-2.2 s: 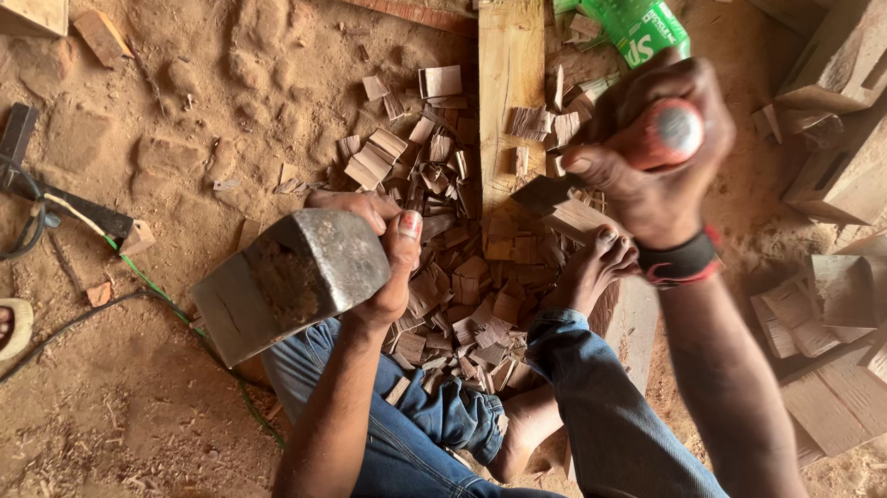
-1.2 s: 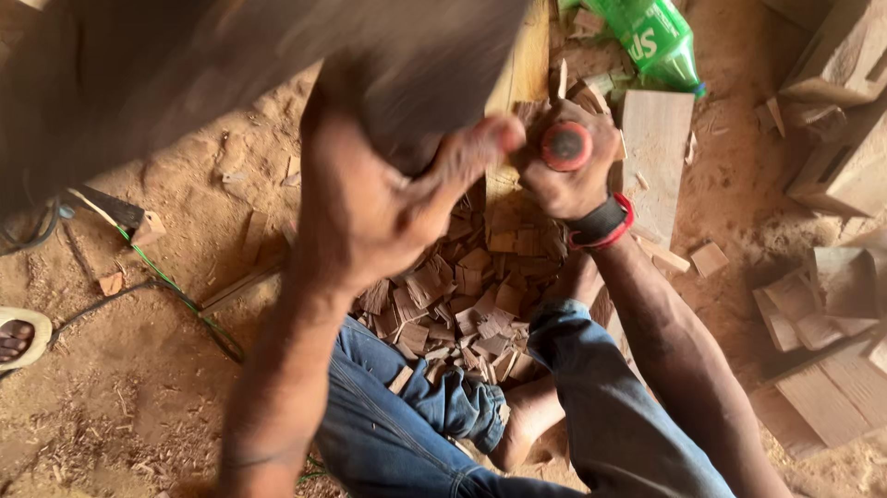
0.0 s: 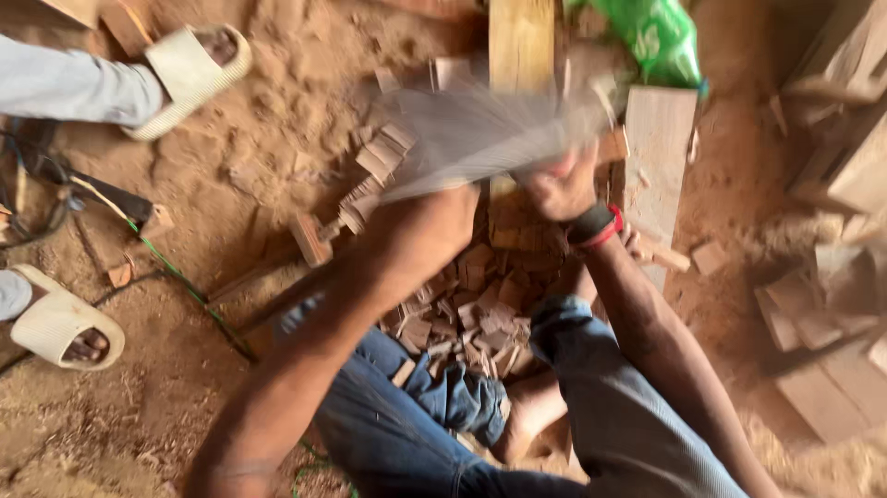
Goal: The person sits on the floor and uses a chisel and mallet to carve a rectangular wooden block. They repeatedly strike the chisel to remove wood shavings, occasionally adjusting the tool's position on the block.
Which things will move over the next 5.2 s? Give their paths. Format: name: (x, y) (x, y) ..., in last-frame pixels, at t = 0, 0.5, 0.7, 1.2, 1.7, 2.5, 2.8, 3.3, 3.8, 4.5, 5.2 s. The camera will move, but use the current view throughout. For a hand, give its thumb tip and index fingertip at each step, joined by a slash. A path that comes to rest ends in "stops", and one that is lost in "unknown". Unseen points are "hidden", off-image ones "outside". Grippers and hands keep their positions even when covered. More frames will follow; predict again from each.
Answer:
steel adze hammer with dark wooden handle: (478, 141) (471, 117) (494, 132) (496, 143) (417, 162) (362, 193) (413, 213) (518, 147) (501, 137) (499, 88) (513, 152)
wide chisel with orange handle: (557, 160) (559, 144) (562, 157) (561, 178) (580, 167) (632, 137) (603, 131) (587, 171) (557, 174) (574, 164) (582, 181)
left hand: (470, 170)/(470, 170) (485, 149)/(483, 128) (491, 188)/(480, 165) (483, 200)/(471, 192) (513, 182)/(498, 144) (469, 210)/(458, 184) (490, 217)/(490, 189) (486, 182)/(508, 140) (481, 194)/(482, 161) (479, 186)/(470, 159) (502, 188)/(496, 187)
right hand: (555, 154)/(554, 120) (526, 176)/(535, 155) (525, 176)/(537, 151) (528, 194)/(527, 156) (495, 177)/(495, 155) (623, 104)/(642, 129) (551, 122)/(573, 133) (544, 169)/(564, 136) (521, 177)/(532, 130) (538, 171)/(564, 138) (551, 190)/(593, 149)

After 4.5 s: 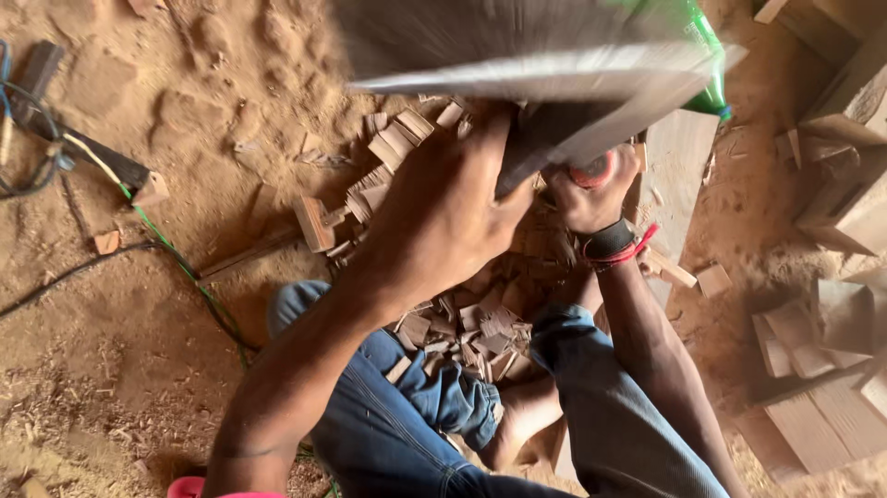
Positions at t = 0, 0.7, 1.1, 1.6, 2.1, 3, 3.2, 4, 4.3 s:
steel adze hammer with dark wooden handle: (541, 83) (549, 152) (524, 110) (388, 144) (314, 175) (285, 180) (276, 174) (286, 181) (304, 190)
wide chisel with orange handle: (592, 169) (595, 187) (615, 144) (655, 58) (652, 154) stops
notched rectangular wooden block: (654, 260) (654, 260) (654, 260) (654, 260) (604, 216) (623, 168) (634, 164) (611, 195) (607, 204)
left hand: (507, 183)/(500, 154) (532, 188)/(528, 186) (551, 195)/(541, 165) (486, 188)/(459, 140) (442, 173)/(421, 195) (417, 175)/(396, 200) (409, 171)/(390, 191) (416, 169)/(395, 195) (439, 185)/(418, 203)
right hand: (554, 172)/(585, 142) (563, 193)/(610, 156) (565, 193)/(602, 146) (617, 68)/(632, 40) (578, 191)/(593, 168) (614, 208)/(632, 115) (664, 219)/(637, 126) (591, 224)/(620, 155) (580, 214)/(603, 178)

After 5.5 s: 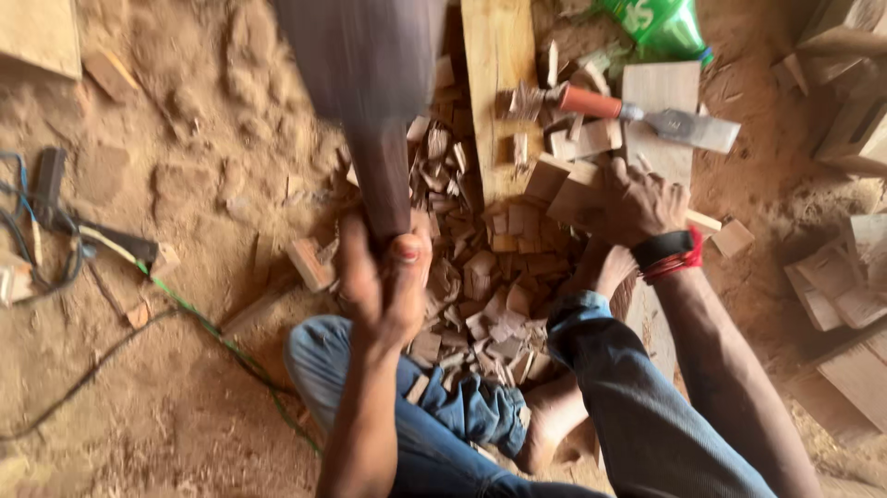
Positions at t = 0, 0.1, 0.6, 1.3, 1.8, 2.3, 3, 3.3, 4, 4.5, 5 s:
steel adze hammer with dark wooden handle: (371, 118) (408, 122) (520, 188) (547, 138) (549, 121) (547, 116) (555, 169) (561, 126) (548, 129) (561, 114) (563, 115)
left hand: (404, 250)/(410, 227) (406, 250)/(423, 222) (497, 246)/(502, 255) (519, 231)/(533, 231) (516, 227)/(529, 225) (514, 222)/(528, 218) (543, 227)/(538, 245) (531, 214)/(543, 214) (517, 226)/(526, 232) (521, 217)/(534, 219) (531, 206)/(540, 209)
right hand: (576, 219)/(612, 162) (577, 219)/(615, 171) (578, 214)/(608, 166) (573, 215)/(617, 166) (575, 217)/(622, 171) (574, 221)/(620, 172) (576, 217)/(622, 169) (572, 217)/(616, 154) (575, 216)/(617, 170) stops

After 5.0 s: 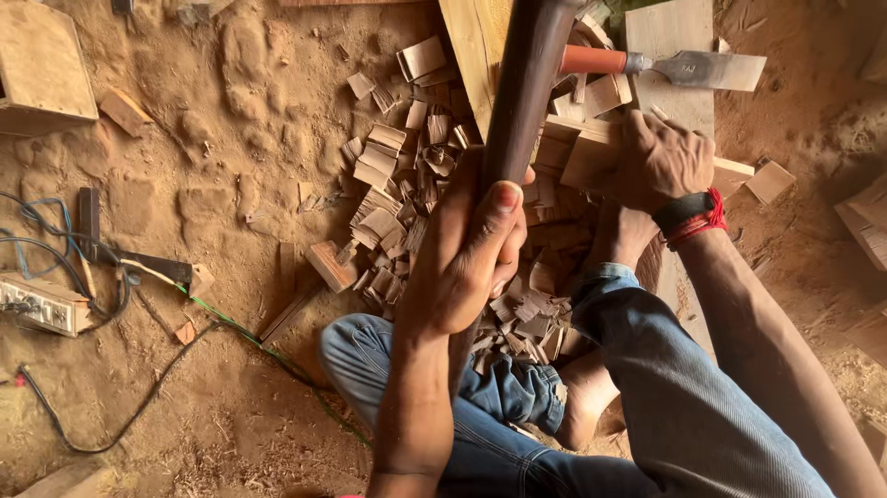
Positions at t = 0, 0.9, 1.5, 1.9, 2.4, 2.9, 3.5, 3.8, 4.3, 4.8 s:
steel adze hammer with dark wooden handle: (521, 97) (537, 159) (544, 139) (545, 128) (529, 104) (491, 99) (500, 97) (534, 154) (549, 162) (550, 122)
left hand: (498, 202)/(519, 198) (526, 210)/(529, 222) (529, 206)/(533, 222) (531, 206)/(534, 226) (503, 203)/(528, 205) (476, 196)/(506, 198) (482, 205)/(509, 205) (527, 207)/(537, 223) (539, 205)/(538, 230) (532, 191)/(540, 220)

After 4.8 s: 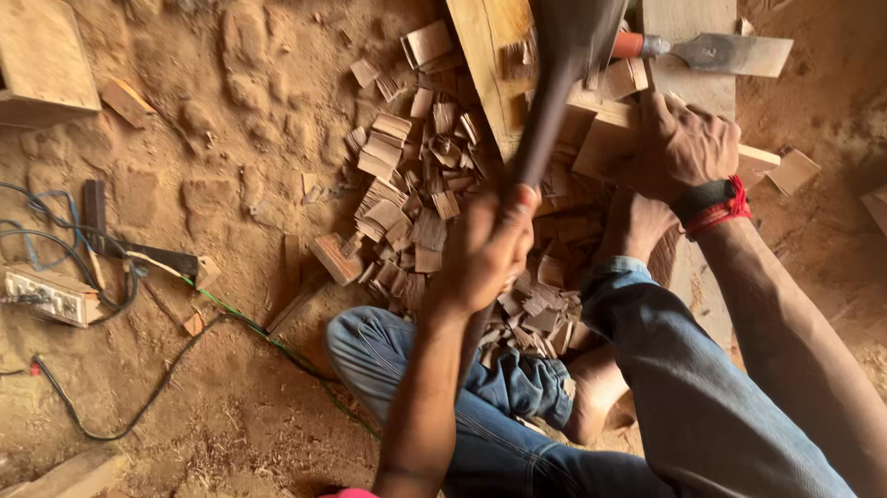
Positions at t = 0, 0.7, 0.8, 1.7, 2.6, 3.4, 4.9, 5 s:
steel adze hammer with dark wooden handle: (549, 111) (546, 153) (533, 117) (560, 131) (529, 161) (507, 180) stops
notched rectangular wooden block: (636, 145) (635, 148) (639, 140) (637, 144) (656, 141) (643, 116) (652, 139) (667, 141)
left hand: (529, 184)/(539, 212) (536, 201)/(542, 212) (516, 194)/(529, 212) (542, 204)/(547, 225) (515, 219)/(515, 235) (507, 226)/(514, 242) (491, 225)/(517, 235) (490, 225)/(517, 236)
right hand: (604, 169)/(649, 110) (602, 168)/(651, 112) (609, 169)/(656, 79) (603, 168)/(658, 110) (631, 166)/(667, 78) (602, 150)/(630, 96) (610, 169)/(656, 111) (613, 153)/(656, 113)

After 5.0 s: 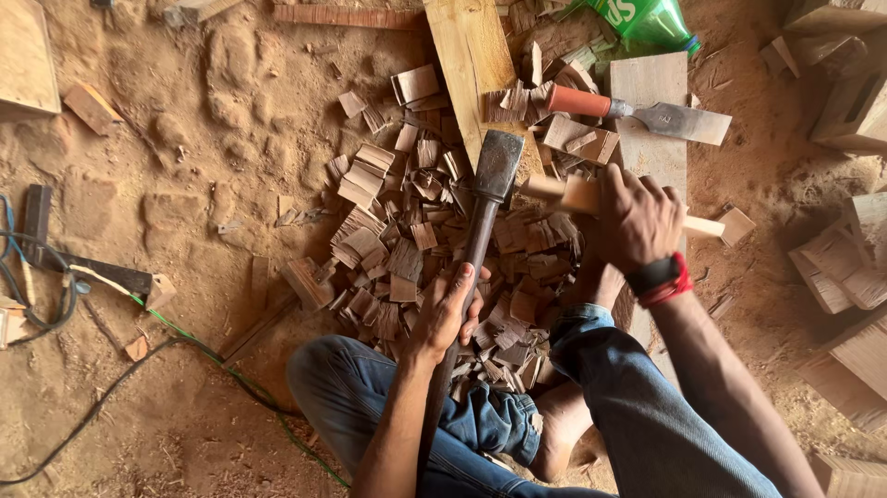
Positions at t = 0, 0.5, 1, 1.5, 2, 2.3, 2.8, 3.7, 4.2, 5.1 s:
steel adze hammer with dark wooden handle: (481, 228) (481, 228) (485, 225) (482, 210) (531, 188) (505, 142) (525, 142) (537, 160) (540, 165) (545, 187)
notched rectangular wooden block: (617, 206) (616, 212) (616, 186) (607, 188) (606, 195) (604, 197) (606, 197) (607, 202) (605, 202) (612, 192)
left hand: (464, 265)/(486, 279) (465, 265)/(485, 281) (469, 276)/(488, 273) (474, 267)/(487, 265) (513, 248)/(524, 255) (483, 244)/(509, 244) (504, 245)/(519, 246) (520, 238)/(532, 242) (519, 239)/(533, 245) (529, 243)/(531, 252)
right hand: (572, 211)/(607, 182) (579, 218)/(610, 169) (577, 202)/(607, 171) (569, 207)/(601, 162) (567, 217)/(602, 174) (569, 213)/(601, 171) (571, 216)/(605, 178) (573, 216)/(604, 163) (571, 219)/(606, 160) (572, 218)/(612, 180)

